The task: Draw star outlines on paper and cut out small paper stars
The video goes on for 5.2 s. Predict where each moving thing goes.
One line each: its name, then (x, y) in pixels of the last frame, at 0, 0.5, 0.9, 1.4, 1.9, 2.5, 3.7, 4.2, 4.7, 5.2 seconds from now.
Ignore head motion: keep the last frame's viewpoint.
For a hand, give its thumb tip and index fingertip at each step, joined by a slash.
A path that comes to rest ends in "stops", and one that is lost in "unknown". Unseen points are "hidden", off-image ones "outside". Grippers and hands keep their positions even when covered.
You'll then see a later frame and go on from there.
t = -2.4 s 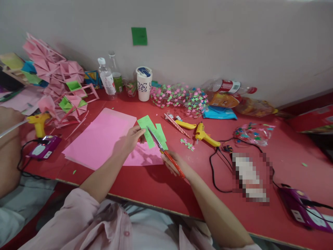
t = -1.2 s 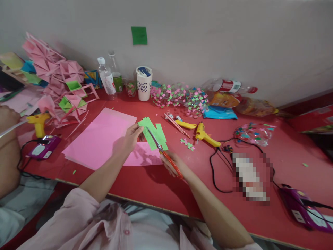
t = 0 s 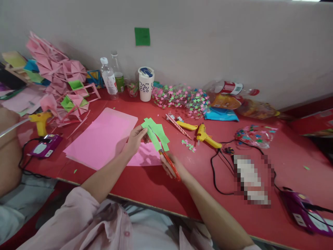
red-handled scissors: (165, 156) (164, 156) (163, 156) (164, 156) (166, 153) (165, 153) (175, 144) (179, 143) (177, 143) (175, 144)
green paper piece: (152, 134) (153, 135) (154, 134) (153, 133) (153, 136) (147, 140) (157, 139) stops
left hand: (149, 127)/(147, 133) (149, 128)/(147, 134) (150, 128)/(148, 135) (149, 128)/(148, 135) (149, 129)/(147, 135) (147, 129)/(143, 135) (152, 130)/(148, 134) (147, 151)/(147, 142) (146, 152)/(147, 142) (150, 137)/(151, 134)
right hand: (158, 154)/(163, 161) (157, 154)/(160, 161) (156, 154)/(160, 162) (157, 154)/(161, 161) (159, 153)/(162, 160) (160, 154)/(164, 161) (170, 143)/(171, 153) (173, 141)/(173, 150) (170, 142)/(173, 150) (166, 147)/(170, 150)

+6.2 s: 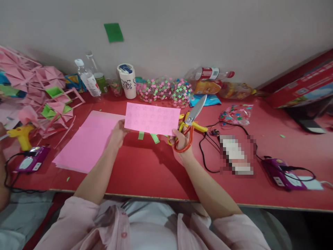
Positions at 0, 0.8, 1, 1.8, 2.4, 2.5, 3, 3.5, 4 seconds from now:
red-handled scissors: (187, 126) (159, 140) (157, 143) (155, 144) (155, 143) (155, 143) (155, 143) stops
pink paper with star outlines: (152, 119) (108, 120) (108, 121) (113, 124) (114, 125) (114, 125) (114, 125) (117, 124) (119, 124)
left hand: (131, 127)/(128, 123) (123, 120)/(132, 128) (122, 120)/(132, 128) (131, 124)/(138, 130) (132, 124)/(140, 131) (132, 124)/(140, 131) (131, 124)/(139, 131) (134, 124)/(141, 133) (135, 125)/(142, 134)
right hand: (172, 130)/(176, 132) (152, 146)/(162, 148) (151, 149)/(162, 150) (149, 147)/(156, 153) (150, 145)/(154, 152) stops

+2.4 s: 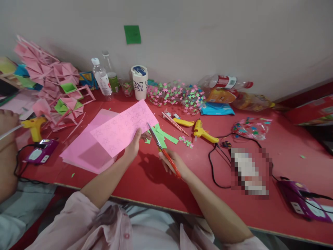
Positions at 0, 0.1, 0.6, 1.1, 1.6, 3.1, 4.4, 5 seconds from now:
red-handled scissors: (162, 150) (162, 150) (163, 149) (164, 148) (165, 148) (163, 147) (166, 146) (167, 145)
pink paper with star outlines: (124, 128) (124, 128) (124, 127) (127, 127) (129, 126) (135, 130) stops
left hand: (141, 128)/(148, 135) (141, 128)/(148, 135) (141, 127)/(147, 135) (143, 128)/(149, 137) (144, 129)/(150, 138) (149, 132)/(153, 145) (151, 132)/(154, 147) (152, 134)/(153, 149)

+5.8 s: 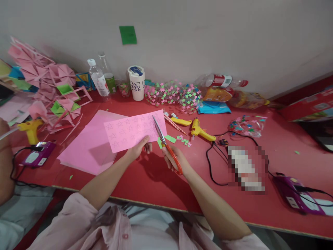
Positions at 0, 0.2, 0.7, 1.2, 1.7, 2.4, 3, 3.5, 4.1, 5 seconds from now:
red-handled scissors: (165, 144) (166, 144) (166, 143) (166, 142) (174, 140) (160, 150) stops
pink paper with star outlines: (135, 131) (135, 131) (137, 132) (137, 133) (141, 130) (123, 124) (124, 124) (128, 127) (130, 128) (131, 129)
left hand: (150, 135)/(151, 150) (150, 135)/(151, 150) (152, 136)/(152, 151) (154, 137)/(153, 153) (150, 136)/(151, 149) (137, 126)/(141, 138) (138, 127)/(142, 138) (141, 129)/(145, 141) (144, 130)/(148, 144) (145, 130)/(149, 144)
right hand: (159, 145)/(162, 153) (160, 145)/(162, 153) (161, 144)/(162, 153) (161, 144)/(163, 152) (165, 143)/(169, 148) (155, 155)/(162, 159) (155, 151)/(161, 159) stops

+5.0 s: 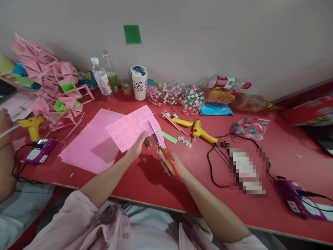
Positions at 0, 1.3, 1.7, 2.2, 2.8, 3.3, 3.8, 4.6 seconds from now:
red-handled scissors: (161, 149) (161, 149) (163, 147) (164, 146) (165, 145) (164, 145) (165, 145) (168, 142)
pink paper with star outlines: (133, 128) (138, 132) (137, 130) (137, 129) (138, 131) (139, 130) (141, 132) (142, 133)
left hand: (146, 130)/(151, 144) (153, 134)/(155, 148) (150, 132)/(153, 147) (149, 133)/(152, 147) (151, 135)/(153, 148) (152, 135)/(154, 149) (153, 137)/(155, 152) (157, 140)/(157, 153)
right hand: (157, 150)/(160, 159) (158, 149)/(158, 159) (158, 149)/(161, 158) (161, 147)/(162, 156) (161, 147)/(162, 155) (161, 147)/(162, 156) (162, 146)/(162, 156) (161, 146)/(165, 153)

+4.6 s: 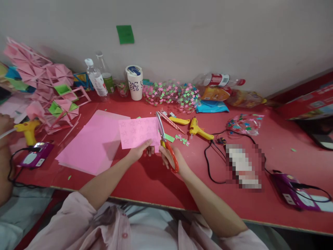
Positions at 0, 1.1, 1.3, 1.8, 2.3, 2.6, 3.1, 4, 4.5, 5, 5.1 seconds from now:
red-handled scissors: (165, 141) (157, 150) (157, 150) (156, 150) (156, 149) (155, 150) (158, 147) (156, 149) (156, 149) (158, 146) (159, 146)
pink paper with star outlines: (139, 133) (125, 123) (125, 123) (125, 124) (128, 125) (128, 126) (131, 122) (135, 125) stops
left hand: (154, 139)/(154, 152) (134, 126)/(140, 137) (135, 126)/(139, 136) (135, 127)/(139, 132) (138, 128)/(143, 140) (138, 129)/(146, 139) (135, 129)/(139, 136) (143, 132)/(148, 145) (142, 132)/(148, 145) (139, 130)/(145, 145) (140, 131)/(145, 145)
right hand: (158, 145)/(162, 152) (151, 159)/(161, 160) (152, 154)/(160, 159) (151, 152)/(159, 159) (151, 151)/(156, 158) (149, 151)/(154, 159) (154, 149)/(158, 158) (154, 149)/(153, 159) (153, 150)/(154, 160) (155, 148)/(158, 157) (156, 147)/(158, 156)

